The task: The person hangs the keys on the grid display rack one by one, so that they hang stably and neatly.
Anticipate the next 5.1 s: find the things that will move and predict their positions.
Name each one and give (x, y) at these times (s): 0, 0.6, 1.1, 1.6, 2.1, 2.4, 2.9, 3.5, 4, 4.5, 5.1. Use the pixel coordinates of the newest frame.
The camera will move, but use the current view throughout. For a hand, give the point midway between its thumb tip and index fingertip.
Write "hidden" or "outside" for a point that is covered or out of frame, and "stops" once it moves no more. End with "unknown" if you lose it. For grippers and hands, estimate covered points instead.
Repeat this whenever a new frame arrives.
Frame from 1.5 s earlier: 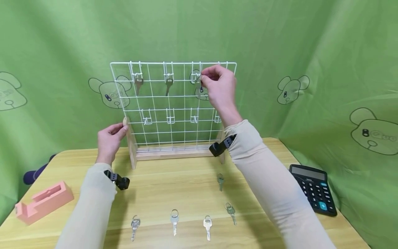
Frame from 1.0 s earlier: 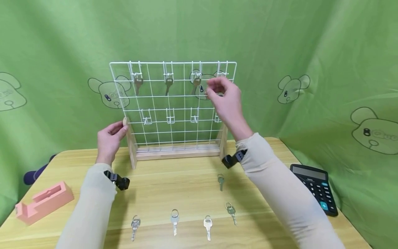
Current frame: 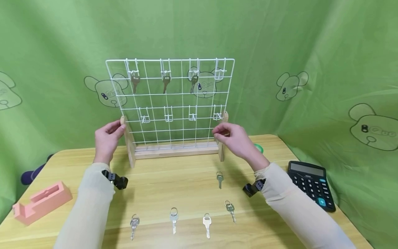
small metal key with ring: (220, 179) (220, 179) (220, 179) (220, 179) (220, 179) (220, 179) (219, 178) (216, 171) (217, 163) (216, 156) (216, 147)
right hand: (223, 134) (229, 150) (230, 164) (231, 168) (230, 171) (230, 171) (228, 168) (228, 163) (229, 157) (228, 149) (228, 139)

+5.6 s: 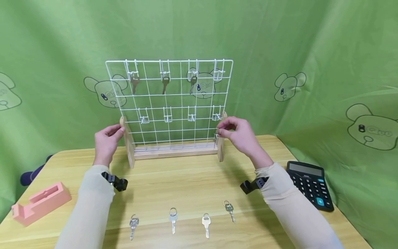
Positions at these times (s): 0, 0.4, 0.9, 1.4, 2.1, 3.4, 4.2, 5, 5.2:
small metal key with ring: (216, 139) (219, 131) (219, 120) (220, 112) (225, 94) (218, 81) stops
right hand: (228, 130) (229, 122) (230, 113) (232, 105) (237, 85) (238, 78) (221, 126) (192, 155) (186, 160)

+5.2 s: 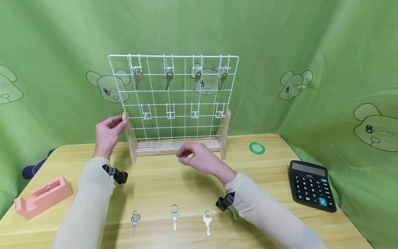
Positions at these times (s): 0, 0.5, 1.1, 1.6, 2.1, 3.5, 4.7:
silver notched key with ring: (135, 221) (135, 221) (135, 221) (135, 221) (135, 222) (135, 194) (142, 175)
right hand: (188, 158) (171, 174) (155, 193) (147, 209) (149, 210) (146, 189) (154, 169)

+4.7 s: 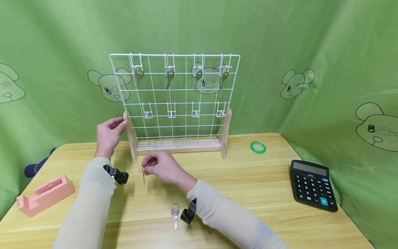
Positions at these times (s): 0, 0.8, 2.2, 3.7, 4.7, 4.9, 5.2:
silver notched key with ring: (143, 174) (149, 155) (146, 125) (147, 122) stops
right hand: (155, 168) (160, 149) (157, 120) (159, 144) (181, 166) (183, 170) (188, 177)

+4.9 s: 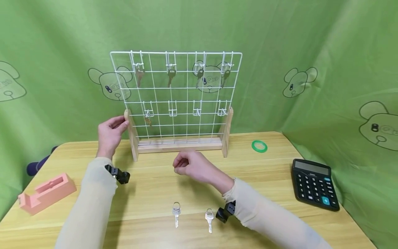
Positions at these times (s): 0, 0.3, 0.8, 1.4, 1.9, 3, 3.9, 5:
silver square-headed key with ring: (177, 214) (177, 214) (177, 214) (176, 214) (178, 216) (174, 190) (176, 182) (178, 171)
right hand: (184, 169) (189, 176) (192, 192) (190, 201) (189, 203) (185, 185) (187, 176) (189, 163)

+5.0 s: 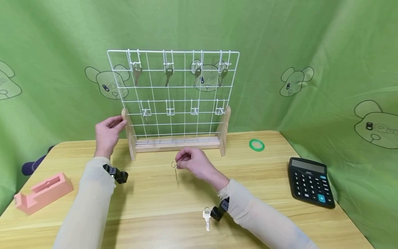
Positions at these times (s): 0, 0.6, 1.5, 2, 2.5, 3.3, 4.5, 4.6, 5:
silver square-headed key with ring: (175, 170) (175, 158) (175, 143) (174, 136) (172, 129) (171, 122) (171, 119) stops
right hand: (187, 162) (186, 151) (187, 136) (186, 128) (184, 123) (183, 116) (192, 134) (194, 137) (203, 147)

